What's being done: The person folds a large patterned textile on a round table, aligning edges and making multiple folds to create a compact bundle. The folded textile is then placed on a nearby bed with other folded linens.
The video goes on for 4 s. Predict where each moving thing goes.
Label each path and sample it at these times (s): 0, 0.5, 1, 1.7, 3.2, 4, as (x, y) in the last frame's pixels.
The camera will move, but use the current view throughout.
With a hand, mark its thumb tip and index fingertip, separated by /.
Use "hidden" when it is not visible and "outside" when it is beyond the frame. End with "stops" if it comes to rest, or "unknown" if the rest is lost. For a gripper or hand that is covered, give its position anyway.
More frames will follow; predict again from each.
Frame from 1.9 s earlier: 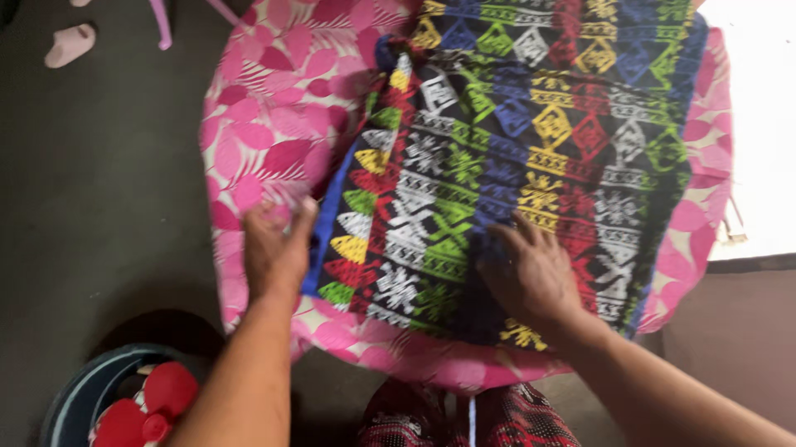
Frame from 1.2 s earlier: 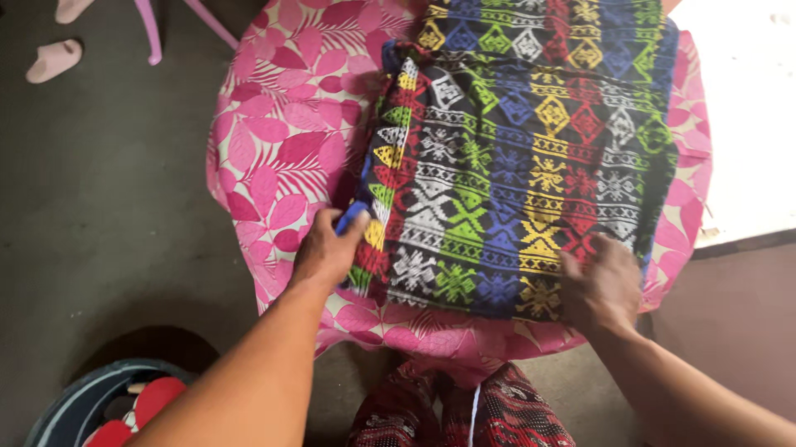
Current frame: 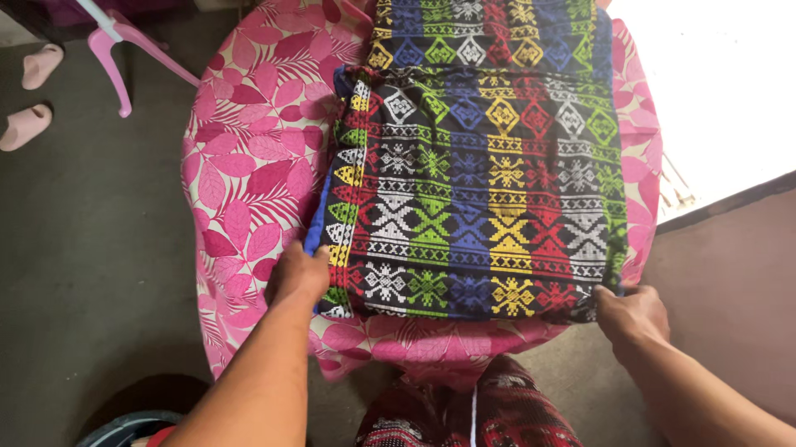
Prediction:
multicolored patterned textile: (475, 155) (503, 139) (504, 99) (513, 100) (519, 118) (512, 92)
left hand: (326, 246)/(303, 250) (409, 139)/(400, 123) (432, 48)/(432, 20) (441, 77)/(442, 26) (437, 97)/(443, 86) outside
right hand: (598, 286)/(625, 289) (563, 188)/(574, 177) (539, 52)/(549, 23) (535, 78)/(543, 64) (569, 150)/(567, 149) (562, 35)/outside

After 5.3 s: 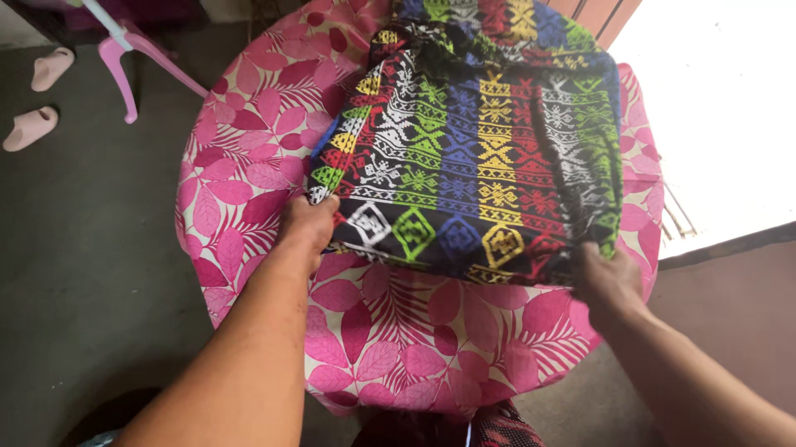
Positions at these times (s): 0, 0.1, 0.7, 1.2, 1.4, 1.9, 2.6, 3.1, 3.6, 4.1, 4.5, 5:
multicolored patterned textile: (473, 143) (459, 151) (442, 194) (474, 199) (477, 209) (500, 184) (490, 175) (489, 172) (479, 191) (465, 219) (449, 245) (427, 264)
left hand: (337, 200)/(326, 205) (317, 214)/(300, 219) (298, 316)/(271, 311) (320, 301)/(283, 282) (349, 252)/(319, 231) (394, 123)/(357, 97) (412, 159)/(402, 144) (365, 105)/(331, 68) (454, 203)/(441, 163) (458, 271)/(456, 230) (412, 356)/(402, 314) (397, 414)/(390, 365)
right hand: (586, 246)/(578, 261) (567, 266)/(562, 275) (525, 361)/(533, 379) (539, 388)/(552, 396) (550, 304)/(582, 307) (524, 178)/(539, 147) (510, 156)/(530, 136) (556, 127)/(582, 111) (577, 142)/(607, 103) (578, 273)/(595, 260) (567, 347)/(590, 352) (567, 425)/(560, 423)

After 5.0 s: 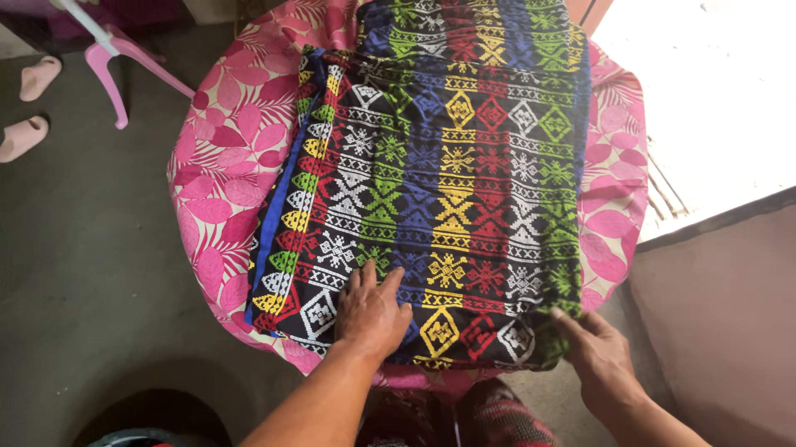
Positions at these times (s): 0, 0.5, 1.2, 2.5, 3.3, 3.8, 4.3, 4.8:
multicolored patterned textile: (429, 174) (418, 174) (394, 151) (379, 142) (388, 153) (373, 156) (358, 163) (369, 175)
left hand: (406, 306)/(397, 267) (380, 289)/(367, 257) (246, 284)/(242, 284) (261, 275)/(257, 278) (238, 290)/(247, 279) (236, 277)/(227, 260) (208, 291)/(191, 287) (345, 322)/(352, 291)
right hand: (559, 308)/(552, 312) (560, 322)/(562, 336) (372, 326)/(362, 278) (440, 258)/(437, 299) (507, 291)/(493, 296) (504, 290)/(501, 291) (519, 322)/(522, 311) (487, 316)/(511, 299)

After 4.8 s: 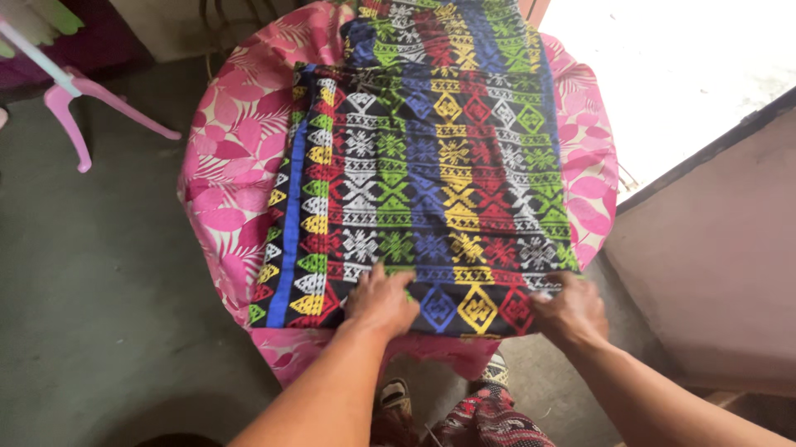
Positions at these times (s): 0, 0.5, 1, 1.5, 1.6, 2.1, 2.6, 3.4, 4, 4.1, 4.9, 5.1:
multicolored patterned textile: (423, 168) (463, 165) (520, 157) (532, 160) (529, 163) (521, 203) (536, 206) (564, 142) (550, 141) (559, 134) (548, 120) (533, 131)
left hand: (408, 304)/(409, 277) (464, 283)/(451, 255) (562, 255)/(540, 232) (626, 238)/(598, 219) (630, 241)/(598, 222) (649, 254)/(617, 239) (702, 234)/(671, 223) (703, 199)/(681, 195) (674, 97)/(661, 97) (665, 93)/(657, 94) (658, 84)/(636, 91) (630, 62)/(617, 70)
right hand: (535, 297)/(555, 282) (592, 300)/(590, 306) (670, 249)/(662, 247) (680, 210)/(669, 209) (685, 201)/(672, 199) (674, 186)/(663, 184) (667, 148)/(658, 143) (657, 142)/(659, 153) (629, 56)/(634, 64) (635, 55)/(633, 58) (623, 52)/(618, 62) (603, 58)/(601, 65)

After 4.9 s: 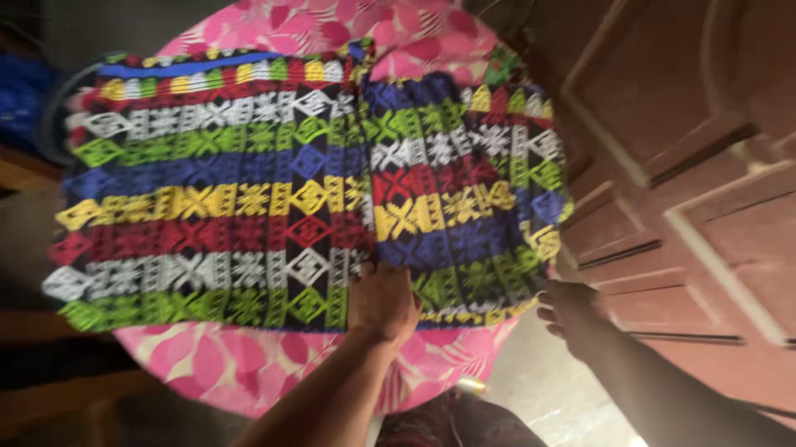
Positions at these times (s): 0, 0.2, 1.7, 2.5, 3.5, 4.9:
multicolored patterned textile: (311, 199) (295, 191) (385, 169) (407, 170) (406, 166) (448, 161)
left hand: (417, 300)/(403, 281) (428, 257)/(422, 251) (500, 130)/(485, 123) (537, 137)/(513, 138) (562, 147)/(552, 143) (514, 252)/(519, 265)
right hand: (547, 284)/(540, 287) (536, 267)/(535, 272) (528, 103)/(527, 110) (578, 102)/(581, 111) (541, 104)/(543, 84) (533, 101)/(533, 105)

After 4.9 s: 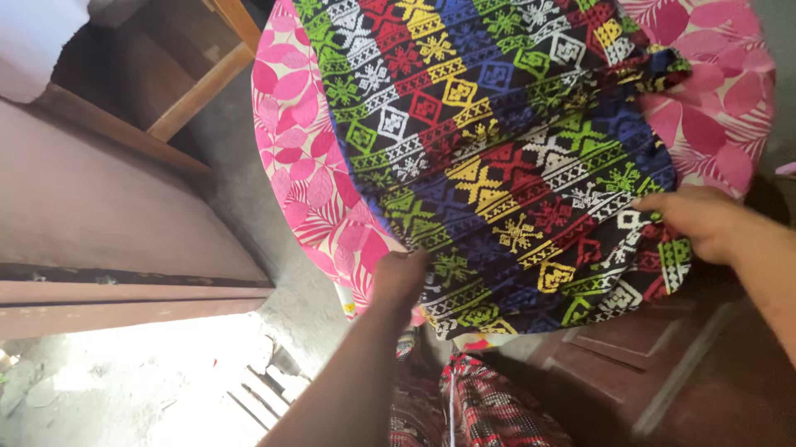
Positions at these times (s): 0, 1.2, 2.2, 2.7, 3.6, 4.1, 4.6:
multicolored patterned textile: (498, 143) (502, 80) (484, 61) (481, 49) (493, 82) (491, 74) (484, 65)
left hand: (424, 251)/(422, 265) (430, 171)/(430, 184) (398, 153)/(361, 154) (366, 169)/(352, 179) (388, 218)/(384, 226) (393, 207)/(378, 215) (395, 171)/(353, 170)
right hand: (635, 203)/(636, 210) (592, 139)/(591, 146) (605, 143)/(611, 147) (638, 117)/(638, 115) (715, 89)/(711, 112) (677, 123)/(669, 143) (525, 134)/(532, 107)

